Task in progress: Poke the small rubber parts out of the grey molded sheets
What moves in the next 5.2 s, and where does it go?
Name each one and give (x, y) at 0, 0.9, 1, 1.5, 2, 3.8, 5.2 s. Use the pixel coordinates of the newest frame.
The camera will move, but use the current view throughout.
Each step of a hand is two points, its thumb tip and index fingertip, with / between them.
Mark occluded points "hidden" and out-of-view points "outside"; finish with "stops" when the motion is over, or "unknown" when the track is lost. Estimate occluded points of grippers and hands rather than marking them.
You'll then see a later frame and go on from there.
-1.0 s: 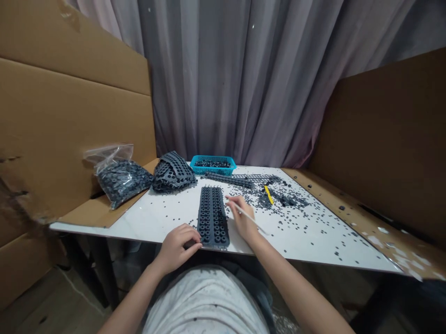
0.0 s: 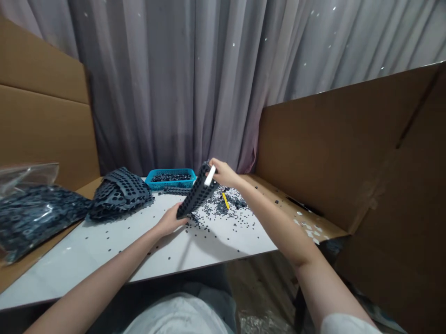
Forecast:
grey perforated rubber sheet: (197, 192) (226, 168) (229, 191) (226, 181) (214, 196) (123, 188) (119, 186)
grey studded rubber sheet: (178, 190) (178, 190) (178, 190) hidden hidden hidden (177, 216)
white stick tool: (210, 175) (251, 176) (251, 176) (252, 181) hidden hidden (206, 208)
right hand: (211, 175)/(210, 172) (248, 176)/(249, 174) (246, 178)/(247, 175) (250, 185)/(249, 186) unknown

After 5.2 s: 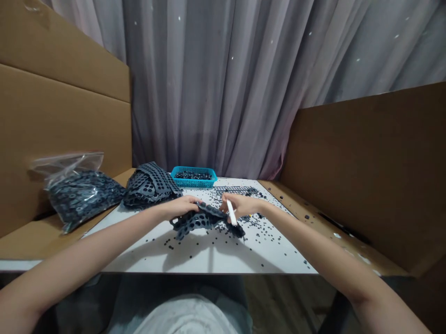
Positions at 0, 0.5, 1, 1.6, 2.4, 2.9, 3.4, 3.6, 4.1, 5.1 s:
grey studded rubber sheet: (206, 217) (194, 206) (180, 211) (185, 224) (184, 232) stops
white stick tool: (231, 212) (209, 228) (209, 201) (209, 224) (224, 247) (225, 252) (223, 239) (222, 240) (224, 251) (224, 247)
left hand: (199, 214)/(207, 213) (193, 195)/(189, 199) (168, 227)/(180, 222) (196, 255)/(200, 243) (193, 295)/(206, 274) stops
right hand: (230, 222)/(228, 205) (216, 227)/(217, 214) (211, 197)/(211, 194) (198, 211)/(197, 212) (204, 252)/(204, 253) (204, 252)/(203, 253) (206, 235)/(204, 235) (203, 244)/(204, 244) stops

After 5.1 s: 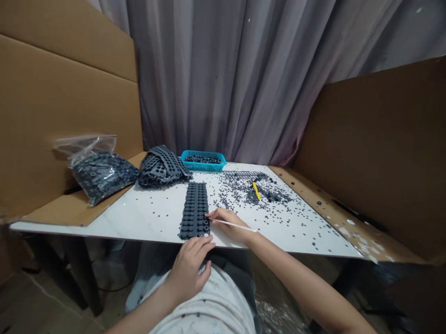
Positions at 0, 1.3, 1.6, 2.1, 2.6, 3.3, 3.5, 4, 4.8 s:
white stick tool: (233, 225) (235, 215) (231, 214) (228, 216) (225, 205) (226, 213) (230, 205) (227, 205) (229, 201)
right hand: (212, 221)/(212, 223) (219, 205)/(218, 207) (212, 212)/(212, 213) (209, 211)/(208, 211) (211, 208)/(212, 210) (212, 205)/(211, 207) (213, 204)/(213, 205) (211, 206)/(211, 207) (218, 197)/(216, 199)

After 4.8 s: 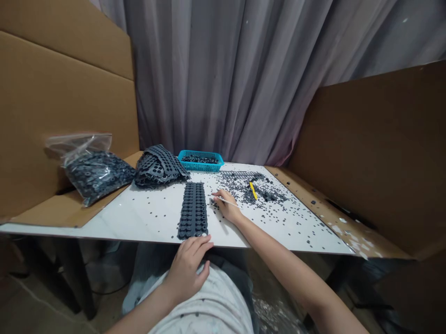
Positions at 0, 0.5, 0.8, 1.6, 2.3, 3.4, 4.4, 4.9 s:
white stick tool: (227, 201) (217, 201) (217, 201) (217, 197) (217, 198) (217, 192) (213, 194) (221, 189)
left hand: (203, 261)/(214, 247) (211, 231)/(208, 212) stops
right hand: (215, 198)/(214, 199) (208, 202)/(208, 203) (209, 203)/(208, 204) (208, 197)/(208, 200) (207, 199)/(208, 201) (207, 194)/(207, 196) (205, 194)/(205, 195) (213, 188)/(212, 189)

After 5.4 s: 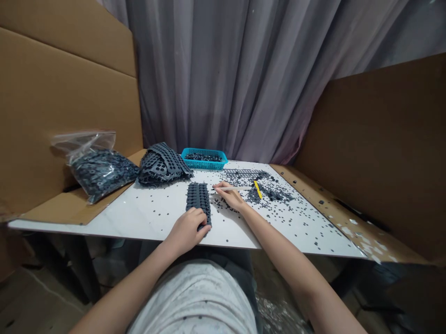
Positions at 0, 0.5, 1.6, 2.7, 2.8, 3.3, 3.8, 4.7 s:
grey studded rubber sheet: (199, 204) (200, 221) stops
white stick tool: (226, 188) (220, 192) (217, 190) (224, 191) (224, 188) (220, 187) (215, 190) (216, 186)
left hand: (210, 225)/(205, 230) (207, 194)/(204, 192) (204, 193)/(204, 188) stops

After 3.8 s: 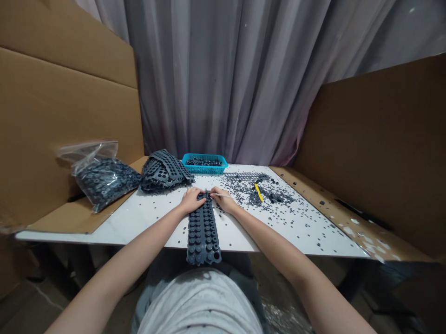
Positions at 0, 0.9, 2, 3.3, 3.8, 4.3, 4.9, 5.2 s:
white stick tool: (217, 195) (218, 190) (215, 192) (214, 190) (217, 192) (222, 189) (203, 196) (206, 192)
right hand: (212, 195)/(211, 196) (211, 191)/(210, 193) (211, 193)/(209, 193) (206, 191)/(206, 192) (207, 193)/(206, 193) (214, 186)/(212, 185) (203, 191)/(203, 187) (203, 188)/(207, 185)

